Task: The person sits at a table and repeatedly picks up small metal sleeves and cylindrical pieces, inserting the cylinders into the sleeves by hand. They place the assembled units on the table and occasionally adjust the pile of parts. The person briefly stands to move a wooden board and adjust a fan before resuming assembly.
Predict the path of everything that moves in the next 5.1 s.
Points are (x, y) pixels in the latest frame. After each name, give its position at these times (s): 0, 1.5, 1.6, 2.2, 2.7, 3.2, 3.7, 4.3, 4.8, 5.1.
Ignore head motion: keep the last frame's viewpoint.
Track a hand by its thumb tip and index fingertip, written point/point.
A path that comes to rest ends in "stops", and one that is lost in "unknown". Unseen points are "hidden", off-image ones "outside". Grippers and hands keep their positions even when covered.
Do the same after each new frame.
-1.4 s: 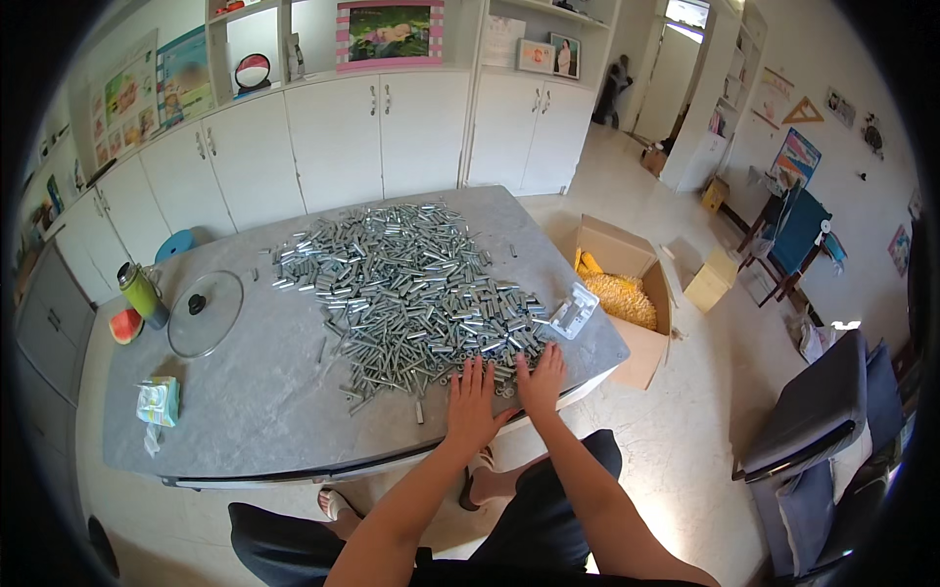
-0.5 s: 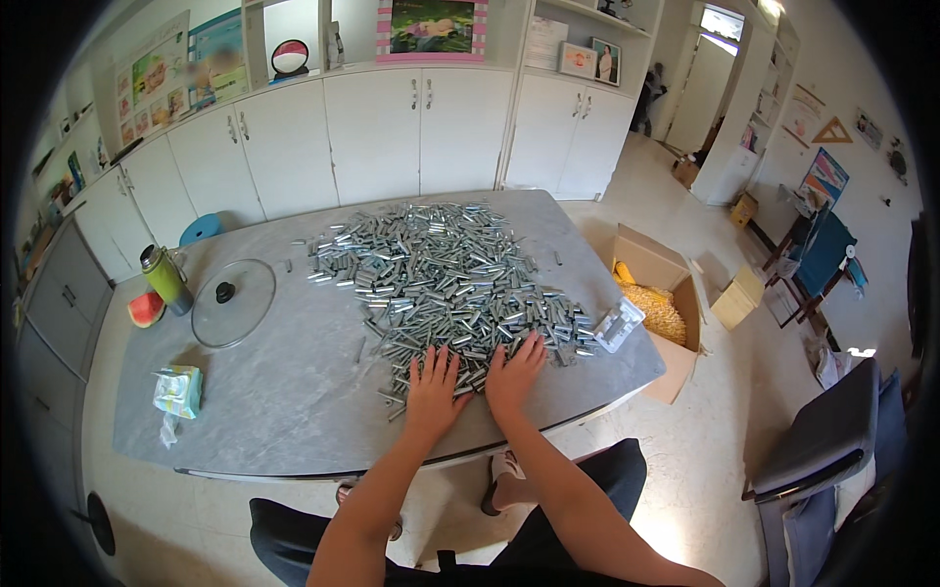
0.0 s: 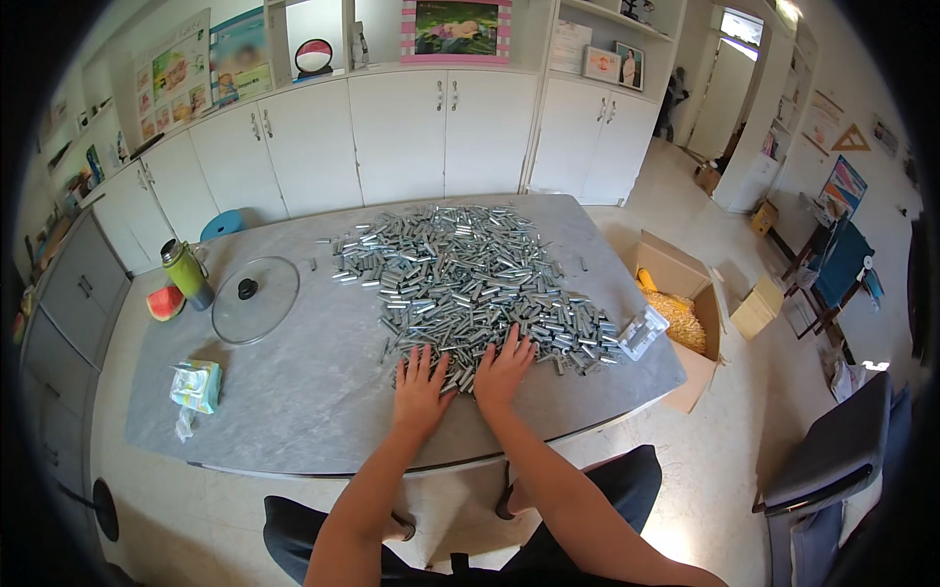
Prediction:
left hand: (454, 391)/(446, 355) (467, 427)/(461, 392) (467, 427)/(463, 394) (461, 420)/(448, 389) (462, 418)/(446, 385) (455, 413)/(433, 385) stops
right hand: (492, 347)/(518, 328) (494, 418)/(508, 387) (493, 417)/(508, 387) (489, 411)/(508, 381) (491, 412)/(509, 382) (493, 412)/(510, 382) (582, 359)/(612, 347) (548, 326)/(576, 318) (511, 313)/(533, 302) (494, 309)/(518, 294)

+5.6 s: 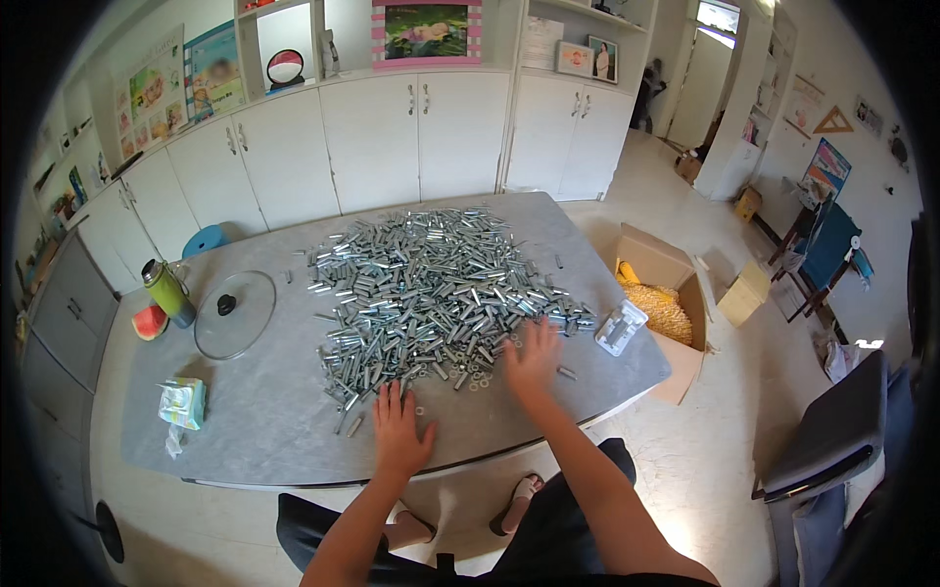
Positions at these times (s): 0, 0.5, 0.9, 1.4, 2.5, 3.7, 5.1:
steel anchor bolt: hidden hidden hidden hidden hidden (352, 421) (359, 403)
right hand: (507, 342)/(533, 322) (503, 346)/(530, 324) (566, 309)/(595, 302) (529, 296)/(554, 289) (459, 366)/(498, 324) (435, 369)/(442, 340) (388, 393)/(383, 376)

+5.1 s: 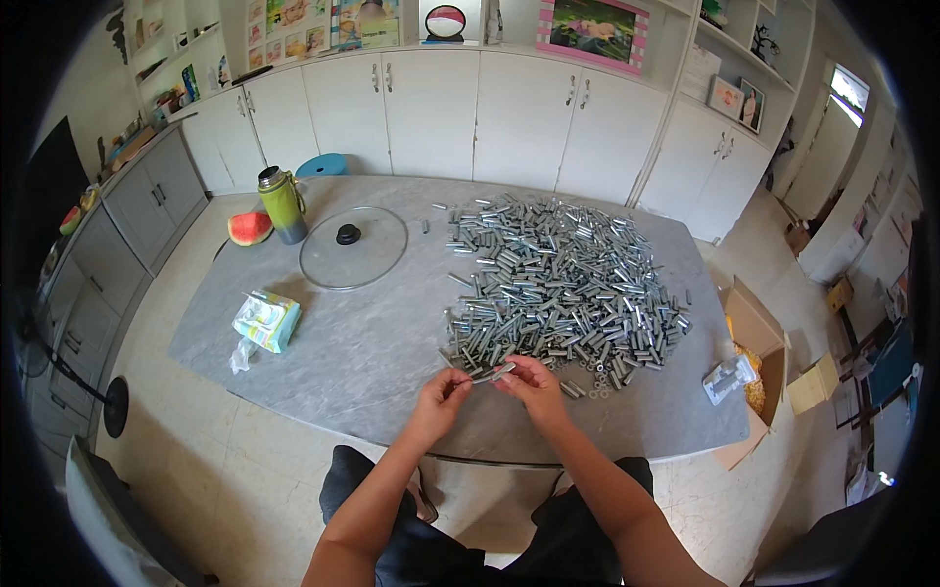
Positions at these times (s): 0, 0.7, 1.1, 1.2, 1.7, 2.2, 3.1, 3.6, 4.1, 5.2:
steel anchor bolt: (474, 379) (476, 379) (488, 370) (484, 372) (486, 376) (489, 379) (493, 384) (502, 391) (503, 387) (500, 376)
metal sleeve: (502, 368) (489, 384) (495, 369) (491, 370) (492, 374) (495, 377) (499, 382) (505, 390) (506, 386) (503, 375)
left hand: (469, 385)/(468, 384) (482, 376)/(487, 372) (482, 373)/(489, 367) (478, 372)/(486, 367) (484, 377)/(491, 373) unknown
right hand: (507, 377)/(507, 358) (498, 390)/(493, 375) (541, 381)/(541, 374) (540, 399)/(541, 392) (524, 410)/(529, 401) (522, 409)/(525, 400) (527, 385)/(531, 380) (529, 382)/(524, 374) (522, 385)/(518, 375) (563, 376)/(565, 370)

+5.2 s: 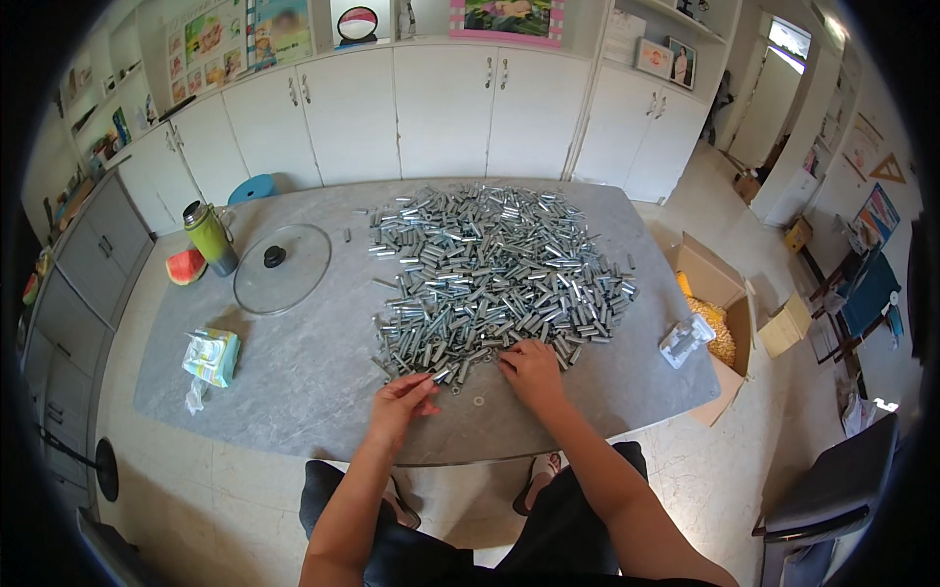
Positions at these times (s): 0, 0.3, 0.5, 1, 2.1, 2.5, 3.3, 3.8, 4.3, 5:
steel anchor bolt: (438, 376) (439, 377) (442, 379) (452, 381) (438, 376) (449, 380) (443, 378) (359, 351) (345, 359) (344, 359)
metal sleeve: (441, 374) (444, 375) (446, 377) (455, 379) (441, 375) (450, 378) (444, 376) (361, 350) (346, 357) (344, 359)
small hex nut: hidden hidden hidden hidden hidden (464, 372) (458, 371) (371, 341) (353, 348) (351, 348)
left hand: (427, 382)/(429, 375) (430, 384)/(434, 377) (434, 385)/(437, 379) (440, 385)/(446, 380) (428, 383)/(433, 377) (436, 384)/(441, 380) (429, 381)/(435, 376) (355, 362)/(353, 357) (338, 371)/(334, 362) (383, 378)/(385, 372)
right hand: (505, 365)/(506, 358) (505, 362)/(507, 359) (497, 359)/(498, 354) (477, 374)/(473, 363) (488, 374)/(498, 364) (473, 379)/(468, 365) (477, 367)/(466, 369) (475, 371)/(467, 360) (471, 377)/(468, 367) (473, 370)/(474, 357)

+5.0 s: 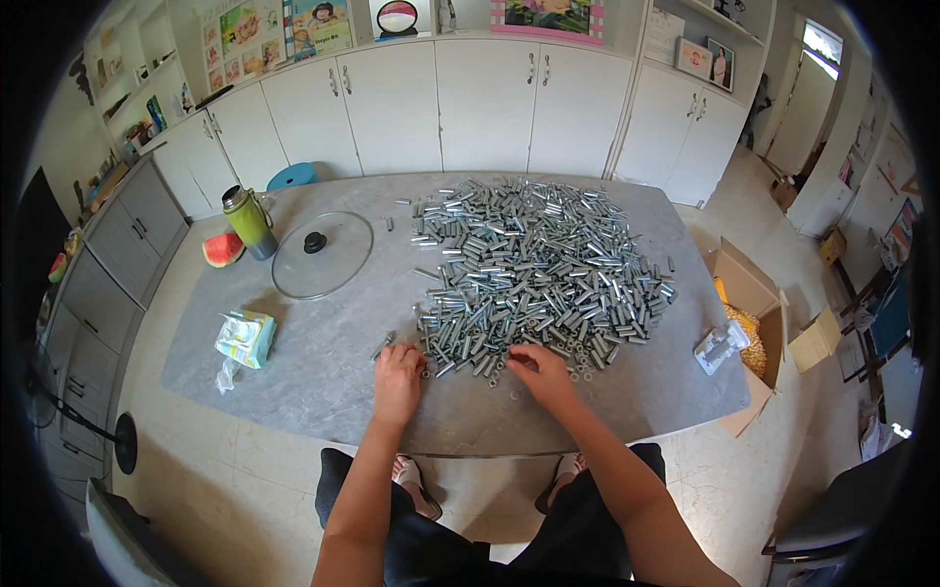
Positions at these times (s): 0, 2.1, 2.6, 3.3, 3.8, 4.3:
metal sleeve: hidden (484, 369) (465, 366) stops
left hand: (420, 366)/(423, 360) (459, 369)/(468, 369) (448, 367)/(456, 362) (444, 365)/(451, 362) unknown
right hand: (512, 364)/(513, 350) (490, 375)/(495, 362) (492, 373)/(492, 361) (499, 380)/(503, 374) stops

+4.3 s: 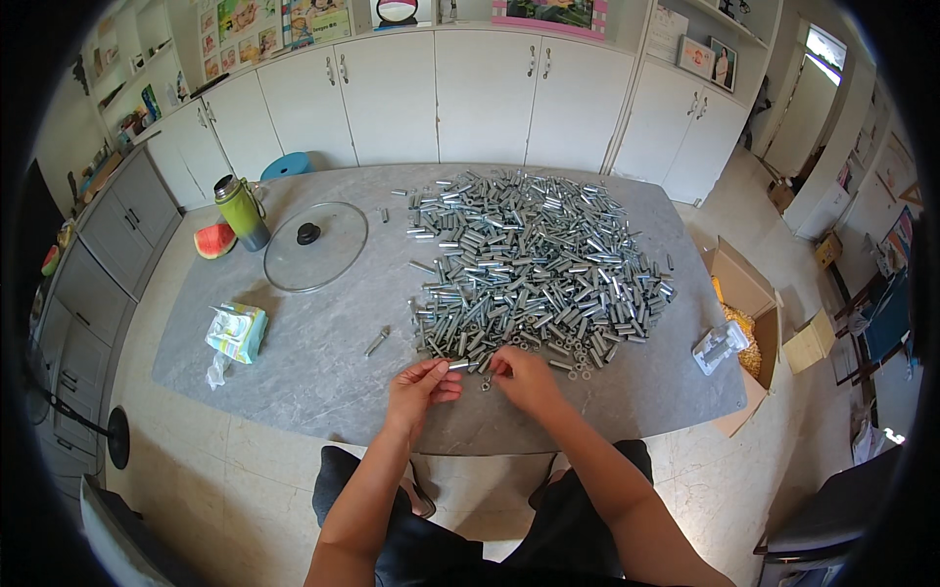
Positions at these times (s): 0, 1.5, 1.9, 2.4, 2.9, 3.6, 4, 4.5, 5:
small hex nut: (486, 386) (486, 386) (486, 386) (486, 386) (484, 380) (480, 370) (487, 373) (475, 364) (472, 360)
left hand: (442, 364)/(449, 361) (443, 367)/(448, 364) (452, 372)/(456, 372) (449, 370)/(454, 371) (440, 365)/(446, 367) (450, 373)/(454, 374) (452, 374)/(457, 378) (440, 365)/(447, 369) unknown
right hand: (495, 376)/(497, 365) (489, 373)/(493, 367) (489, 361)/(488, 358) (481, 372)/(483, 362) (487, 383)/(488, 372) (486, 376)/(485, 362) (491, 367)/(489, 371) (494, 360)/(483, 367) (491, 361)/(475, 362)

